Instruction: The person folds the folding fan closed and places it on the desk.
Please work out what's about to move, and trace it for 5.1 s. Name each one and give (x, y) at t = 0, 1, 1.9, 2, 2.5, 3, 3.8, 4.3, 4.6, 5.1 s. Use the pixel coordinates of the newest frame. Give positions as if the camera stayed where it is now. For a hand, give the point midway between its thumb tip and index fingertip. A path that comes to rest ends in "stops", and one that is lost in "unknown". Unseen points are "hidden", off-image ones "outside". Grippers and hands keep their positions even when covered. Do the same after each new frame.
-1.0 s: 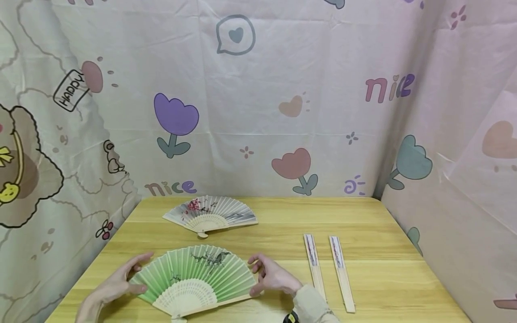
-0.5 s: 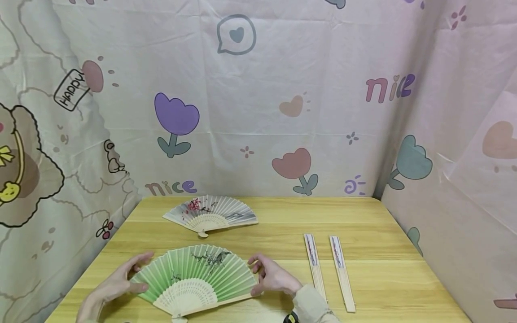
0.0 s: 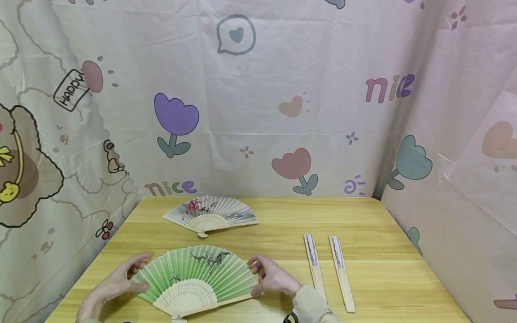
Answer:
green folding fan: (194, 278) (195, 279) (194, 269) (195, 268) (197, 257) (201, 249) (219, 238) (235, 233) (243, 230) (250, 225)
left hand: (143, 274) (140, 269) (131, 262) (131, 262) (131, 257) (134, 252) (152, 245) (171, 241) (180, 239) (187, 233)
right hand: (245, 285) (244, 284) (245, 286) (246, 286) (246, 278) (248, 267) (257, 255) (258, 255) (259, 254) (265, 248)

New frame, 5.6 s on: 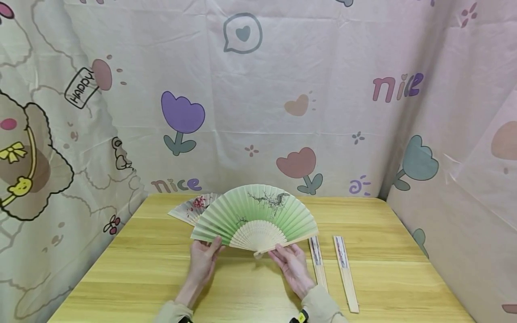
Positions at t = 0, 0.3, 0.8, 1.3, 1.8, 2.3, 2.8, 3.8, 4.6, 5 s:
green folding fan: (257, 219) (257, 217) (259, 218) (260, 219) (259, 221) (259, 223) (260, 224) (262, 226) (260, 230) (260, 230)
left hand: (211, 232) (223, 236) (227, 237) (230, 237) (231, 238) (232, 236) (233, 236) (236, 234) stops
right hand: (273, 243) (274, 242) (271, 244) (270, 244) (270, 244) (267, 247) (267, 248) (266, 250) stops

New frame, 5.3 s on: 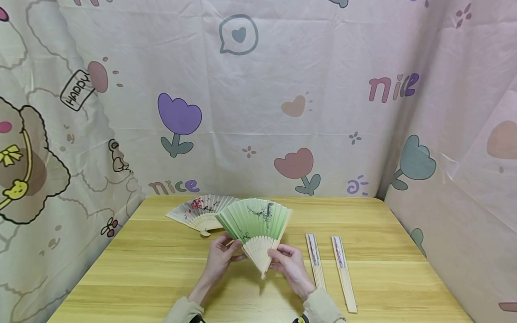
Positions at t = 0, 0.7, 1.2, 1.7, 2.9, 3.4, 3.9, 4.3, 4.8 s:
right hand: (262, 253) (262, 254) (262, 255) (263, 256) (259, 259) (259, 259) (258, 261) (256, 266) (255, 272)

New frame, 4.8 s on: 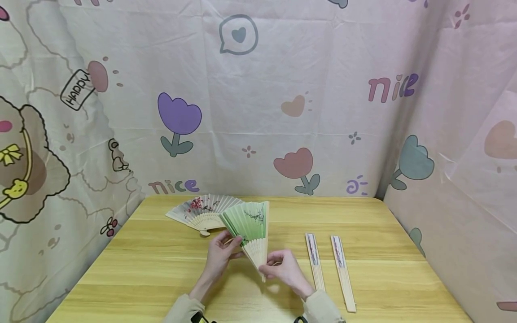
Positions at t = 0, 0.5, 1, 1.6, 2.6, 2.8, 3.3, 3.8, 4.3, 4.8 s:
green folding fan: (251, 235) (251, 237) (251, 240) (251, 243) (251, 246) (251, 247) (252, 248) (252, 250) (252, 252) (251, 254)
right hand: (255, 271) (256, 273) (256, 277) (255, 281) stops

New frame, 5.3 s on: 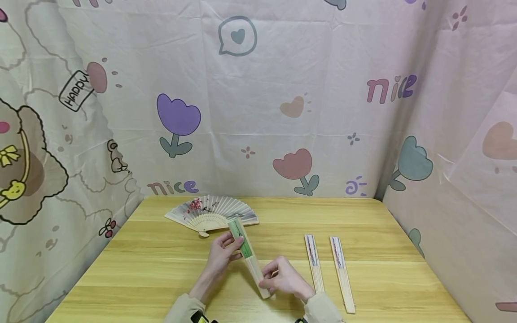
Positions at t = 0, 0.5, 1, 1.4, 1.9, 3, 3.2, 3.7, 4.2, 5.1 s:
green folding fan: (250, 257) (250, 257) (253, 255) (255, 254) (262, 251) (272, 249) (273, 252) (275, 261) stops
left hand: (237, 239) (238, 239) (241, 237) (243, 235) (253, 231) (264, 229) (265, 233) (267, 243) (269, 248) (235, 222)
right hand: (253, 288) (254, 286) (257, 284) (258, 282) (266, 277) (276, 274) (277, 275) (278, 284) (281, 289) (261, 253)

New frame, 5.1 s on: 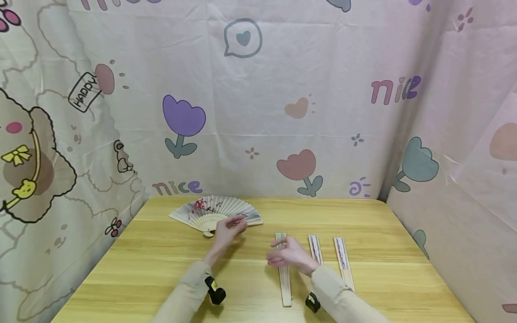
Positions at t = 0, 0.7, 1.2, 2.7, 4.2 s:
white folding fan with red blossoms: (215, 214) (215, 214) (215, 214) (217, 213) (229, 212)
left hand: (239, 222) (196, 215) (183, 220) (177, 225) (194, 221)
right hand: (265, 253) (246, 237) (230, 236) (224, 226) (236, 231)

